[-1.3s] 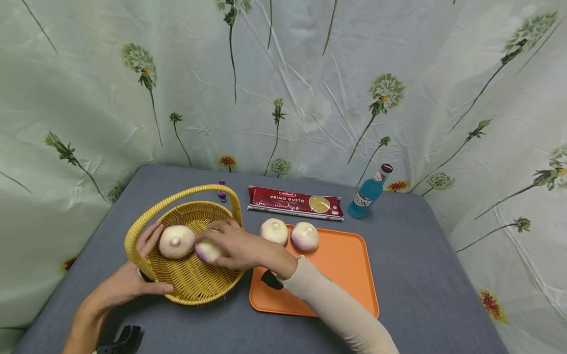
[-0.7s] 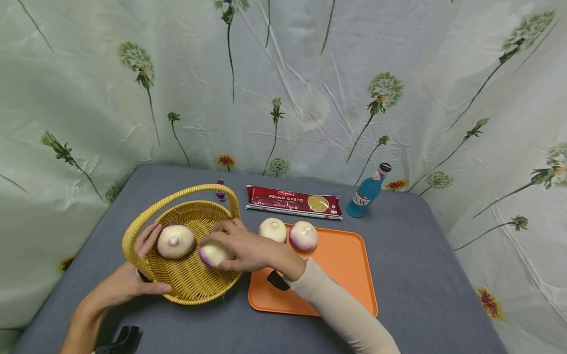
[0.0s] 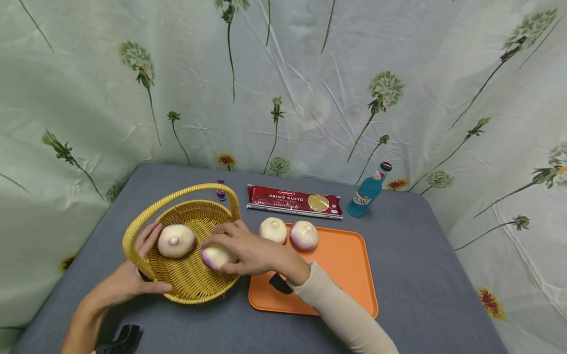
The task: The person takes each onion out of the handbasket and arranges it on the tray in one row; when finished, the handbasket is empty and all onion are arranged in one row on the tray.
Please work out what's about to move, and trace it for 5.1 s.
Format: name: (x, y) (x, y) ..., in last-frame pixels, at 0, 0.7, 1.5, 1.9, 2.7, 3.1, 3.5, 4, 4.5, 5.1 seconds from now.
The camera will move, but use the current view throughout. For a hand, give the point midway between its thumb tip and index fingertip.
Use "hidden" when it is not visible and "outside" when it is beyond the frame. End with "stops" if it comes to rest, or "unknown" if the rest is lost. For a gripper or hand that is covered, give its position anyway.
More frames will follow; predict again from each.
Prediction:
white and purple onion: (218, 256) (226, 251) (244, 246) (256, 242) (285, 234) (304, 230) (314, 228) (324, 226) (330, 226) (333, 229)
right hand: (207, 259) (215, 255) (233, 251) (245, 247) (275, 239) (295, 234) (306, 230) (315, 227) (322, 227) (323, 229)

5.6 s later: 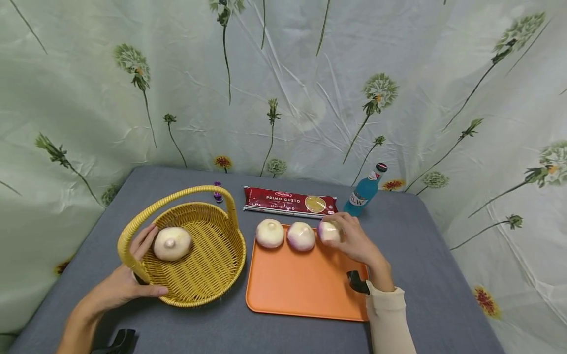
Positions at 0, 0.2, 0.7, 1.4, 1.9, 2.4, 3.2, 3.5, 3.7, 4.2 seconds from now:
right hand: (322, 233) (321, 235) (320, 238) (319, 239) (319, 240) (318, 239) (318, 238) (318, 238) (316, 237) (306, 233)

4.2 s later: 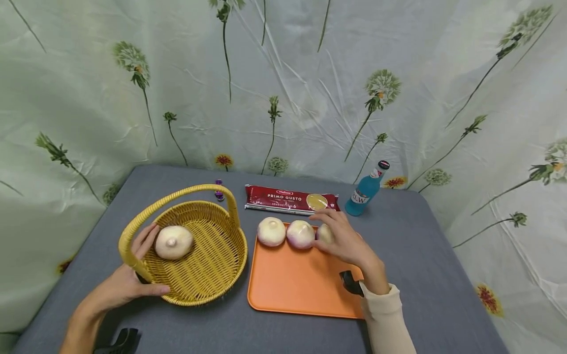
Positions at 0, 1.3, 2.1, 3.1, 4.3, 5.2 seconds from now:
right hand: (308, 232) (266, 244) (241, 251) (197, 252) (169, 243) (167, 248)

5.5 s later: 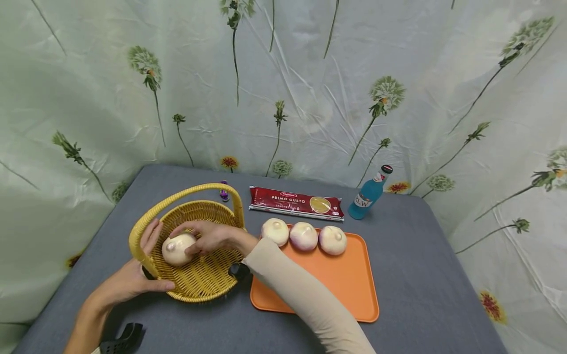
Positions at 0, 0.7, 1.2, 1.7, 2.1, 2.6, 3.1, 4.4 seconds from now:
white and purple onion: (180, 249) (187, 246) (182, 247) (189, 245) (196, 250) (206, 250) (219, 247) (270, 237)
right hand: (173, 248) (179, 245) (172, 245) (177, 249) (184, 253) (195, 254) (209, 250) (265, 239)

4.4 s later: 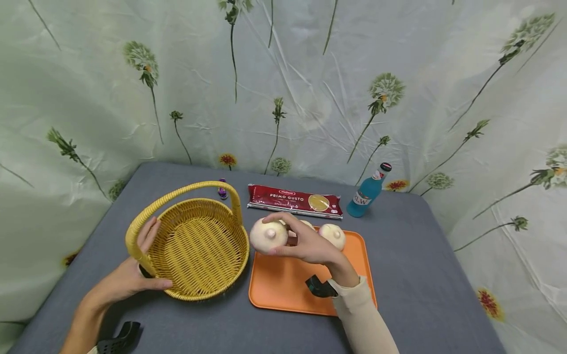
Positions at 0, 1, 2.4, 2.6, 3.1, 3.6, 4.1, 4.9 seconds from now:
white and purple onion: (268, 235) (316, 229) (361, 231) (363, 234) (362, 238) (360, 241) stops
right hand: (264, 238) (312, 230) (359, 230) (360, 232) (358, 236) (354, 238) (365, 230) (402, 239)

